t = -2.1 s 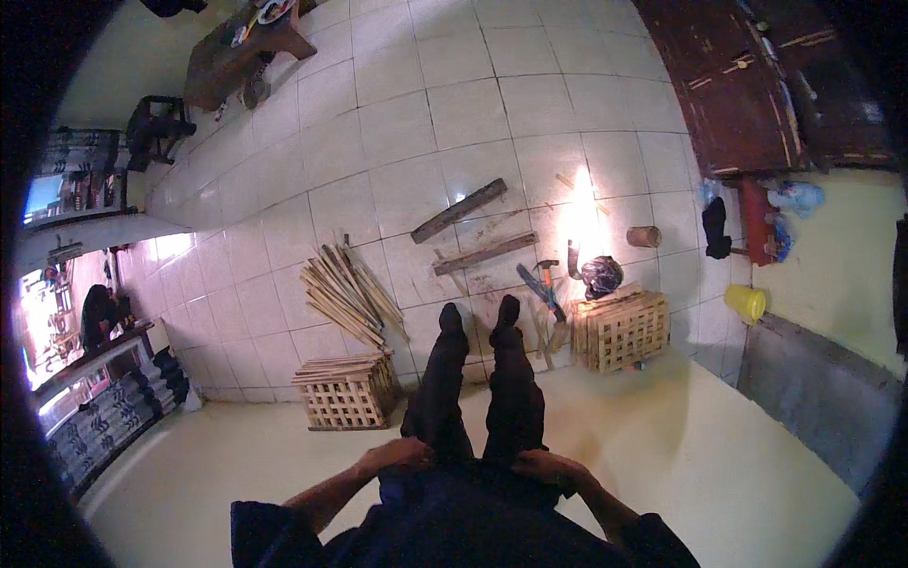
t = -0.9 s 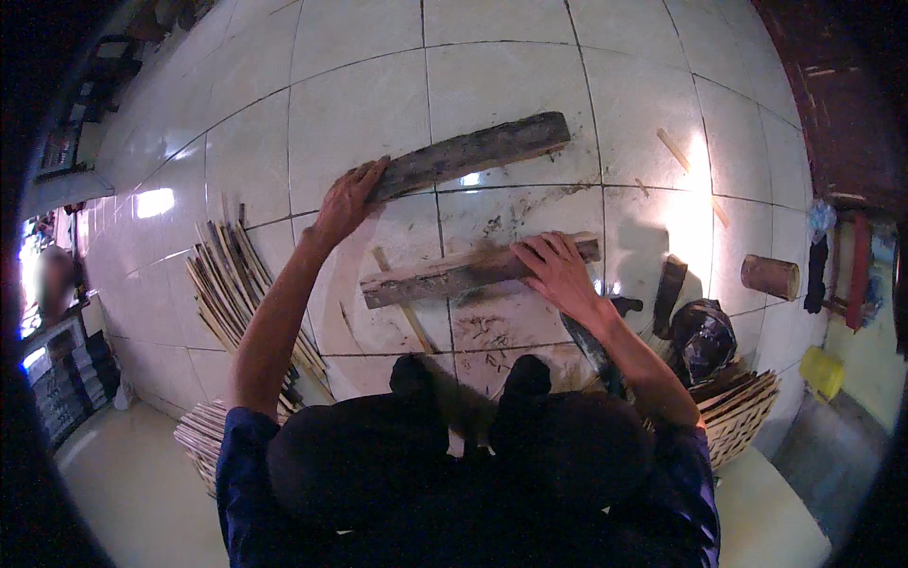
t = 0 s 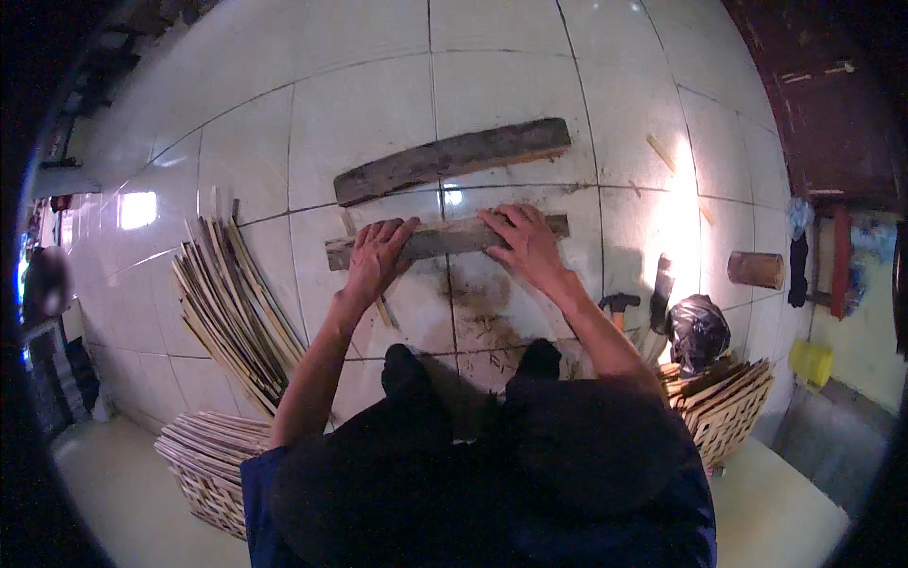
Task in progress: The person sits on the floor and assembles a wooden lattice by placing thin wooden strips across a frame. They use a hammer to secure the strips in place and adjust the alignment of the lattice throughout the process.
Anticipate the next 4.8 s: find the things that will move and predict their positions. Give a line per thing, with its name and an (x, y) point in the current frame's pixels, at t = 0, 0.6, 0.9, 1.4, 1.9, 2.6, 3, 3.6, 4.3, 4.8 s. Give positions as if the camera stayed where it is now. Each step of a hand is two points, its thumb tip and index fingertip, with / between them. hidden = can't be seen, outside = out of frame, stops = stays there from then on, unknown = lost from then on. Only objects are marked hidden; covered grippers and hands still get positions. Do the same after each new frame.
brown narrow wooden beam: (448, 239) (465, 238) (466, 238) (473, 234) (465, 229) (479, 228) (484, 231) (489, 232) (469, 246) (469, 246)
woven bamboo lattice panel: (732, 420) (732, 420) (732, 420) (732, 420) (732, 420) (732, 420) (732, 420) (722, 426) (492, 171) (458, 172)
left hand: (408, 262)/(413, 219) (408, 175)/(417, 132) (398, 169)/(406, 126) (424, 256)/(425, 212) (432, 252)/(438, 216) (421, 245)/(437, 206) (413, 231)/(407, 195) (410, 234)/(410, 208) (350, 158)/(396, 158) (367, 171)/(368, 192)
right hand: (492, 252)/(487, 213) (516, 257)/(506, 219) (513, 255)/(505, 217) (489, 244)/(491, 207) (500, 247)/(499, 207) (567, 283)/(576, 265) (731, 387)/(737, 382) (745, 402)/(740, 411) (534, 266)/(531, 248) (565, 197)/(577, 181)

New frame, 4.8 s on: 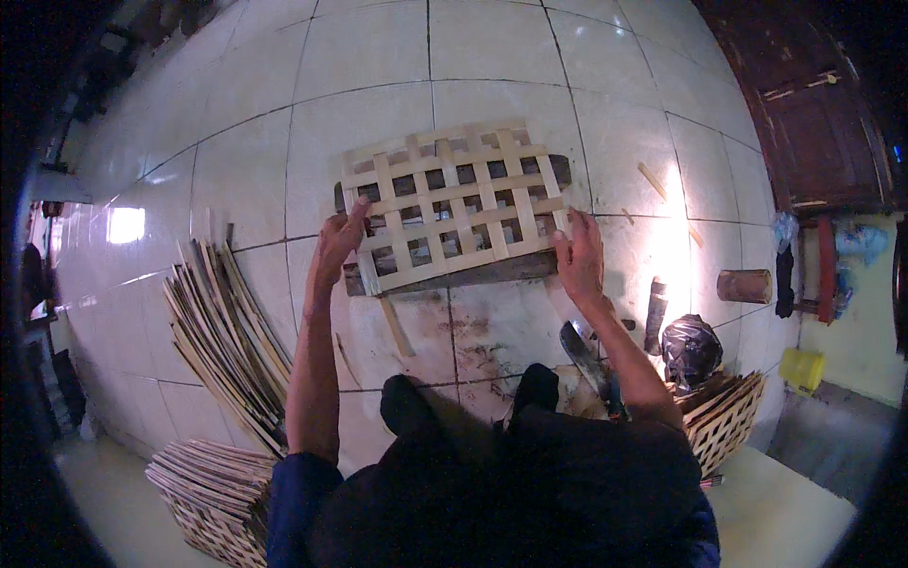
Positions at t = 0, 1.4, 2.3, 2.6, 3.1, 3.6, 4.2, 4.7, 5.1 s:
woven bamboo lattice panel: (454, 207) (463, 208) (460, 211) (466, 206) (474, 210) (477, 202) (477, 200) (467, 211) (463, 208)
left hand: (362, 206)/(362, 226) (370, 234)/(370, 234) (370, 244)/(366, 244) (378, 243)/(369, 241) (388, 238)/(377, 233) (389, 237)/(380, 234) (390, 240)/(375, 231) (381, 242)/(369, 240) (378, 238)/(372, 240)
right hand: (559, 230)/(570, 214) (560, 265)/(568, 254) (559, 269)/(566, 254) (565, 266)/(574, 248) (571, 267)/(577, 250) (573, 260)/(576, 236) (574, 261)/(579, 238) (566, 268)/(573, 246) (564, 265)/(570, 242)

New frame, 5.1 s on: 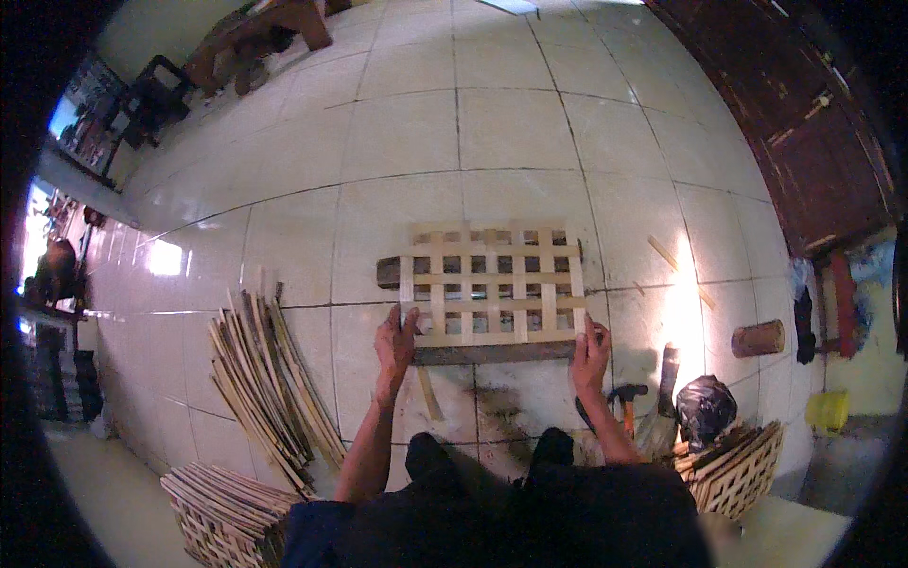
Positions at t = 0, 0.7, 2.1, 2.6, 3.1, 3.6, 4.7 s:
pale bamboo strip: hidden hidden hidden hidden hidden (296, 391) (484, 352)
left hand: (415, 310)/(409, 312) (411, 312)/(408, 315) (405, 339)/(405, 332) (407, 342)/(406, 331) (305, 380)/(290, 372) (292, 374)/(292, 377) (405, 306)/(406, 300)
right hand: (581, 337)/(587, 316) (582, 335)/(588, 314) (585, 333)/(590, 314) (587, 333)/(592, 312) (617, 325)/(623, 309) (617, 325)/(621, 310) (567, 354)/(555, 356)

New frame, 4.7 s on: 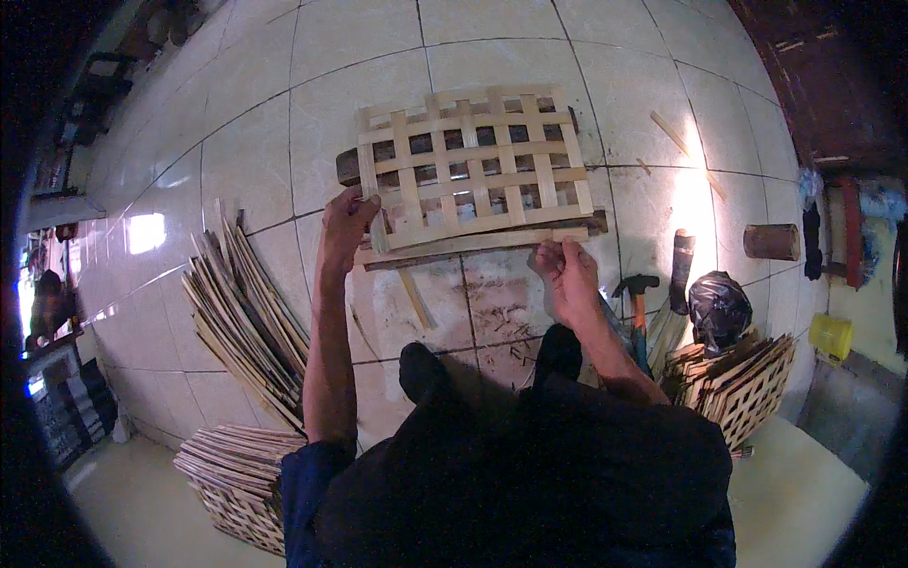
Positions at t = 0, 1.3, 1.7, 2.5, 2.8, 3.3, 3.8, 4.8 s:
pale bamboo strip: (474, 241) (478, 233) (484, 232) (483, 234) (484, 233) (484, 236) (489, 232) (503, 225)
left hand: (376, 201)/(377, 194) (369, 208)/(371, 201) (368, 215)/(375, 216) (365, 237)/(363, 229) (381, 217)/(381, 221) (376, 218)/(380, 220) (383, 214)/(386, 218) (268, 317)/(261, 314)
right hand: (569, 239)/(556, 241) (583, 207)/(587, 206) (589, 206)/(593, 199) (587, 199)/(590, 198) (587, 193)/(588, 195) (584, 195)/(587, 193) (593, 195)/(592, 196) (622, 182)/(615, 182)

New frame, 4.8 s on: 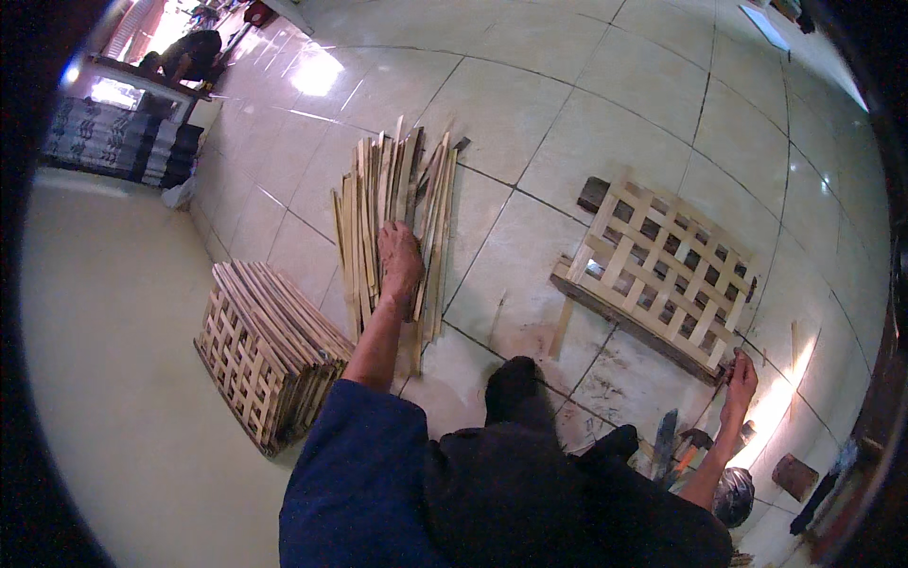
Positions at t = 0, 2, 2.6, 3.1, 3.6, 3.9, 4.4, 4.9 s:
dark bamboo strip: (403, 213) (641, 321) (644, 320) (637, 319) (646, 321) (648, 323) (642, 321) (640, 321)
left hand: (408, 237)/(403, 230) (603, 309)/(617, 296) (609, 311)/(629, 293) (676, 356)/(693, 346) (674, 352)/(691, 342) (679, 352)/(697, 344) (678, 355)/(692, 349) (676, 352)/(691, 349)
right hand: (740, 355)/(734, 350) (708, 367)/(707, 365) (710, 365)/(708, 363) (714, 372)/(711, 369) (711, 407)/(712, 401) (722, 500)/(719, 504) (725, 498)/(725, 503) (724, 431)/(725, 430)

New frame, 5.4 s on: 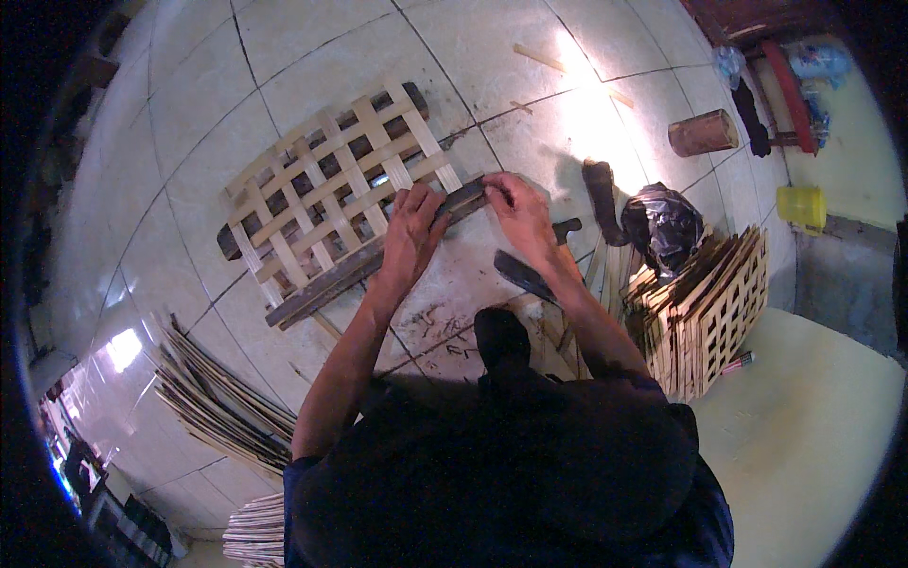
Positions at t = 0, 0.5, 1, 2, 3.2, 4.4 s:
claw hammer with orange handle: (566, 253) (566, 253) (566, 253) (566, 253) (505, 217) (500, 218)
left hand: (443, 220)/(442, 199) (443, 219)/(443, 200) (447, 213)/(442, 200) (456, 205)/(452, 196) stops
right hand: (492, 189)/(490, 180) (480, 190)/(484, 183) (487, 186)/(490, 179) (469, 203)/(469, 193) (507, 235)/(509, 223) (497, 235)/(507, 229)

